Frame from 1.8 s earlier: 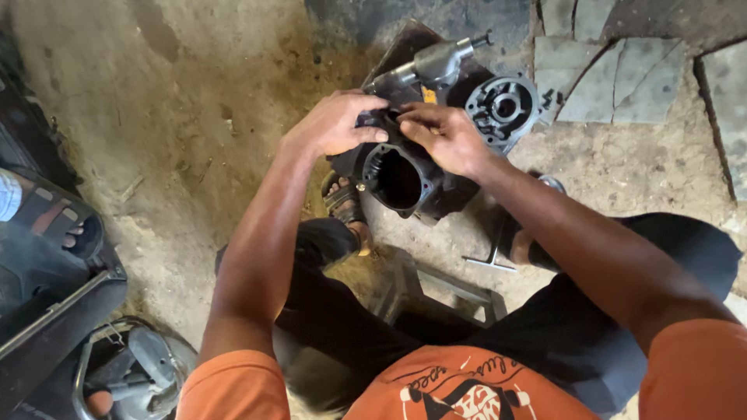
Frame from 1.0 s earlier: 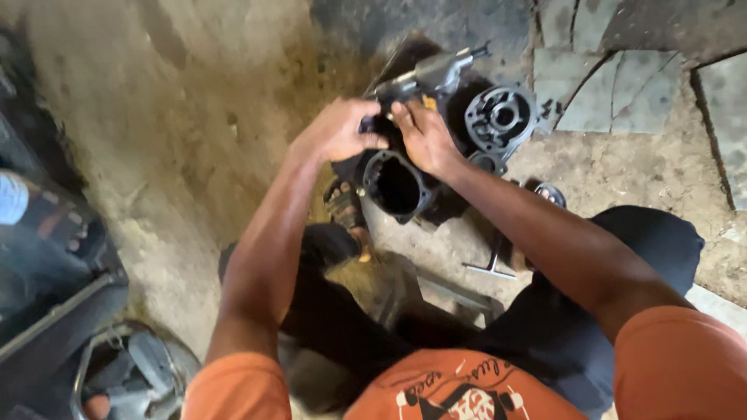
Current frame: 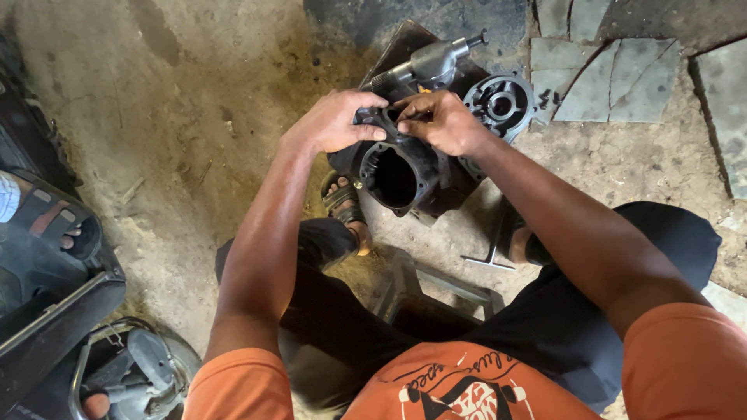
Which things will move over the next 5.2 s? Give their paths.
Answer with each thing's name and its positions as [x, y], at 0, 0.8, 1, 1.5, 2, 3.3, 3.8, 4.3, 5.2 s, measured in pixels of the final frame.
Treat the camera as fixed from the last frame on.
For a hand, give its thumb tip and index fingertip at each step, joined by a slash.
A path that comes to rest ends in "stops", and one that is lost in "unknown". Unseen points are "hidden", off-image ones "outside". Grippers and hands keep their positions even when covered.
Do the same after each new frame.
left hand: [382, 140]/[385, 104] [382, 141]/[390, 105] [383, 141]/[388, 109] [382, 140]/[390, 108] [383, 139]/[392, 106] [384, 142]/[391, 107] [385, 137]/[392, 106] [384, 135]/[391, 107] [383, 104]/[367, 112]
right hand: [402, 131]/[401, 128] [400, 128]/[395, 119] [405, 130]/[400, 120] [406, 129]/[404, 127] [408, 108]/[400, 120] [416, 129]/[401, 112] [399, 168]/[407, 120] [415, 163]/[404, 122] [399, 105]/[390, 121]

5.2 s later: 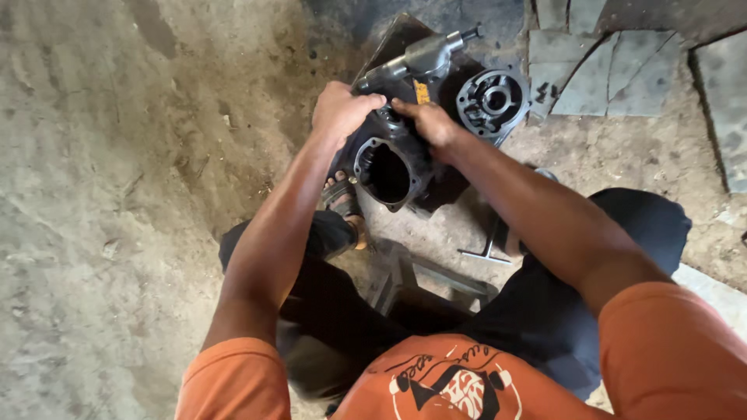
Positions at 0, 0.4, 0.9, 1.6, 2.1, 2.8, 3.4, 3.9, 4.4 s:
square metal flange cover: [477, 156] [477, 156] [477, 156] [477, 156] [477, 156] [477, 156] [462, 162] [456, 164] [429, 122]
left hand: [380, 101]/[364, 109] [379, 104]/[366, 108] [383, 114]/[379, 112] [381, 120]/[377, 114] [380, 101]/[369, 104] [388, 117]/[359, 98] [382, 125]/[359, 103] [380, 120]/[363, 105] [382, 121]/[349, 93]
right hand: [396, 102]/[388, 118] [393, 104]/[386, 119] [401, 119]/[391, 129] [398, 124]/[387, 123] [401, 109]/[398, 119] [496, 168]/[504, 158] [454, 175]/[494, 159] [462, 162]/[461, 165] [431, 119]/[432, 110]

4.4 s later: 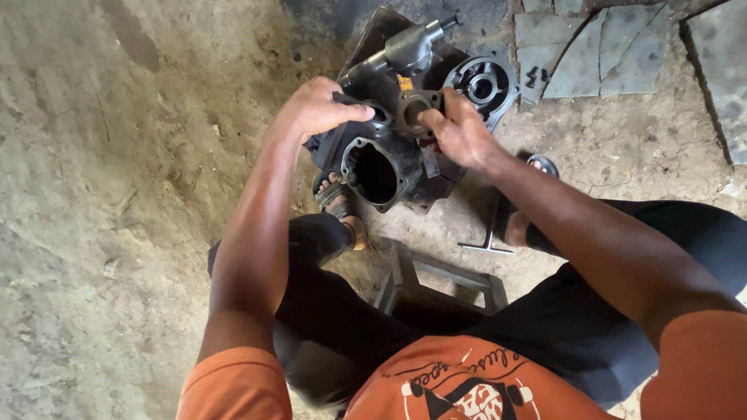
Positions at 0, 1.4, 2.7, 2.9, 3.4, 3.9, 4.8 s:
square metal flange cover: [418, 113] [399, 85] [414, 79] [409, 71] [418, 89] [406, 101] [415, 88]
right hand: [422, 109]/[422, 99] [405, 91]/[410, 75] [420, 88]/[428, 83] [406, 78]/[438, 51] [424, 98]/[425, 72] [414, 107]/[419, 99] [425, 97]/[422, 80]

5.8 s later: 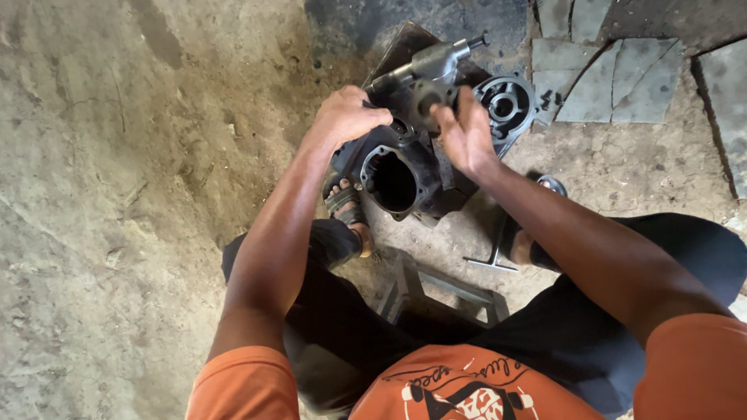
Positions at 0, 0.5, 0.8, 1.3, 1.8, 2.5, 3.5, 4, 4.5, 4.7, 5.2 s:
square metal flange cover: [430, 104] [429, 110] [427, 110] [437, 111] [448, 150] hidden hidden hidden hidden hidden hidden
dark cloth rag: [347, 155] [347, 157] [346, 157] [346, 159] [290, 173] [364, 198] [378, 212] stops
left hand: [387, 120]/[361, 97] [385, 119]/[363, 116] [384, 117]/[363, 116] [391, 113]/[359, 117] [305, 140]/[296, 141] [352, 173]/[359, 166] [341, 174]/[361, 172] [342, 179]/[364, 177] stops
right hand: [436, 106]/[444, 100] [431, 112]/[440, 104] [429, 110]/[440, 110] [436, 112]/[447, 108] [450, 150]/[463, 138] [403, 132]/[408, 99] [401, 175]/[387, 107] [402, 178]/[387, 110] [403, 176]/[398, 101] [401, 173]/[404, 93] [402, 171]/[404, 98]

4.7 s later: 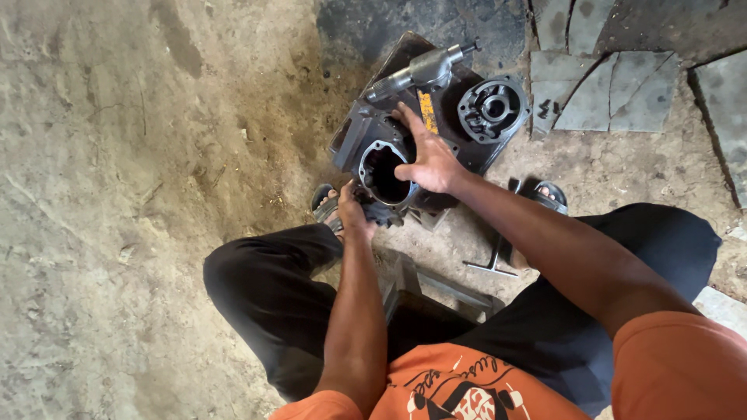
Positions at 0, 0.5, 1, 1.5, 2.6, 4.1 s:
dark cloth rag: [382, 213] [382, 213] [385, 215] [382, 218] [394, 169] [340, 87]
left hand: [350, 182]/[364, 180] [350, 180]/[365, 176] [348, 172]/[368, 171] [338, 179]/[359, 194] [391, 157]/[381, 122] [342, 56]/[338, 38]
right hand: [400, 175]/[404, 99] [401, 173]/[405, 103] [399, 175]/[404, 108] [399, 174]/[403, 107] [407, 130]/[371, 148] [450, 173]/[464, 138]

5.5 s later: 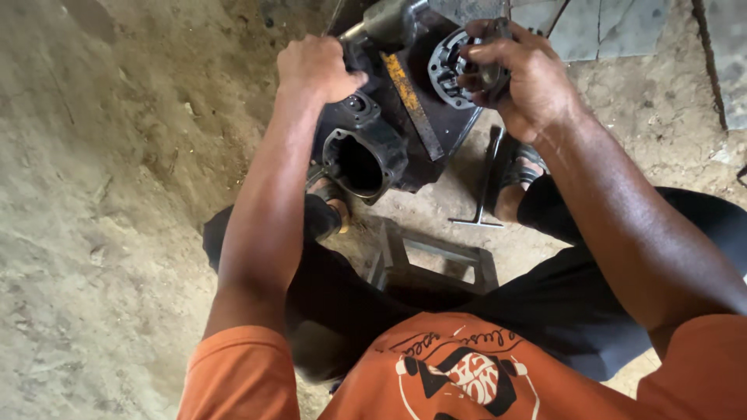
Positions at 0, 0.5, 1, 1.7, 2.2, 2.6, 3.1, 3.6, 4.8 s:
square metal flange cover: [495, 61] [500, 59] [507, 49] [488, 61] [366, 84] [351, 103] [357, 104] [355, 95] [349, 97]
dark cloth rag: hidden [313, 14] [273, 103] [215, 230] [202, 269] stops
left hand: [357, 79]/[331, 60] outside unknown
right hand: [480, 53]/[472, 31] [489, 46]/[481, 26] [496, 39]/[488, 17] [487, 29]/[471, 20] [354, 101]/[364, 63] [382, 90]/[361, 74] [385, 106]/[358, 74] [384, 91]/[365, 63] [446, 85]/[448, 79]

